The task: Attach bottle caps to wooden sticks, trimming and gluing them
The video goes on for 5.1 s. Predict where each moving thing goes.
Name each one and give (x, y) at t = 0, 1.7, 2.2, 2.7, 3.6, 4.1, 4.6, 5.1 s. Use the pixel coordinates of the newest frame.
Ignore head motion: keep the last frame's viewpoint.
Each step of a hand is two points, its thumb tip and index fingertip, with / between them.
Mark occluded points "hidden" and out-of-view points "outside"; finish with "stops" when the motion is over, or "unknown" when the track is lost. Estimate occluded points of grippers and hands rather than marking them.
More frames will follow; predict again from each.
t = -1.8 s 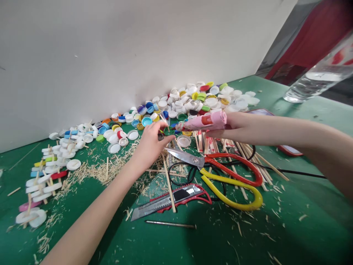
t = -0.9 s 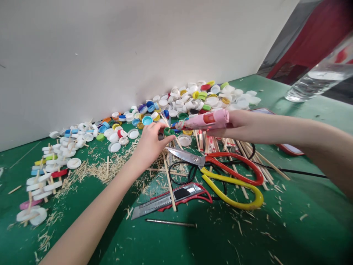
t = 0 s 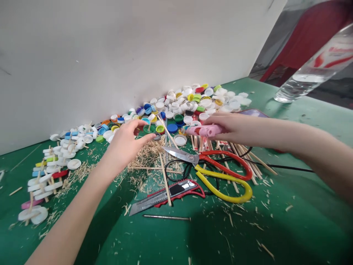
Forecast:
pink hot glue gun: (206, 130) (206, 140) stops
green bottle cap on short stick: (148, 128) outside (20, 221) stops
wooden stick: (165, 179) (165, 179) (165, 179) (165, 179) (166, 178) (150, 179) (117, 168) (92, 201)
red utility knife: (168, 194) (168, 194) (168, 194) (168, 194) (168, 194) (162, 205) (169, 216) (179, 216)
left hand: (154, 134)/(148, 127) (26, 218)/(23, 213) (16, 220)/(15, 214) (129, 255)/(133, 238) (149, 176)/(163, 172) (126, 179)/(137, 177) (102, 190)/(115, 178) (97, 208)/(117, 186)

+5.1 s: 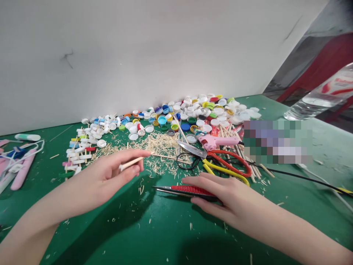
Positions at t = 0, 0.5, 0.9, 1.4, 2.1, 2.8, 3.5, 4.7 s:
wooden stick: (131, 163) (152, 176) (152, 181) stops
red utility knife: (189, 191) (181, 206) (177, 203) (175, 204) (173, 201) (180, 205) (182, 203) (177, 208)
left hand: (136, 167)/(149, 156) (153, 170)/(155, 182) (152, 177)/(152, 185) (155, 179)/(153, 187) (152, 177)/(152, 183) stops
right hand: (197, 198)/(182, 184) (197, 212)/(174, 202) (194, 212)/(172, 199) (194, 218)/(171, 200) (196, 211)/(174, 196) (196, 219)/(174, 200) (200, 220)/(176, 198) (198, 218)/(176, 202)

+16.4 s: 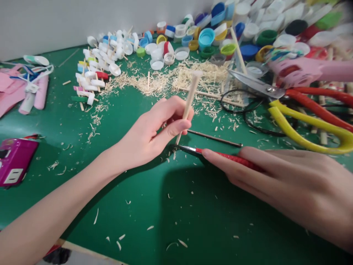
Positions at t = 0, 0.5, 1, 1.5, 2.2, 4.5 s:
wooden stick: (187, 109) (176, 103) (177, 105) (177, 104) (167, 109) (172, 99)
left hand: (190, 124)/(191, 128) (182, 116)/(186, 119) (182, 119)/(184, 125) (179, 119)/(183, 126) (171, 113)/(178, 119) (183, 107)/(180, 117)
right hand: (242, 171)/(210, 150) (255, 171)/(220, 148) (253, 172)/(219, 149) unknown

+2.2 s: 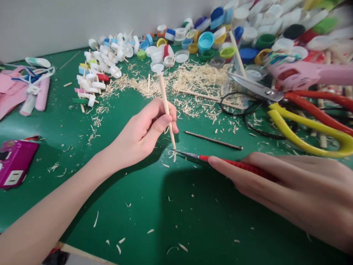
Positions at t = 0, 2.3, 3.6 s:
wooden stick: (168, 111) (172, 102) (177, 103)
left hand: (172, 115)/(178, 121) (184, 109)/(181, 119) (184, 113)/(180, 120)

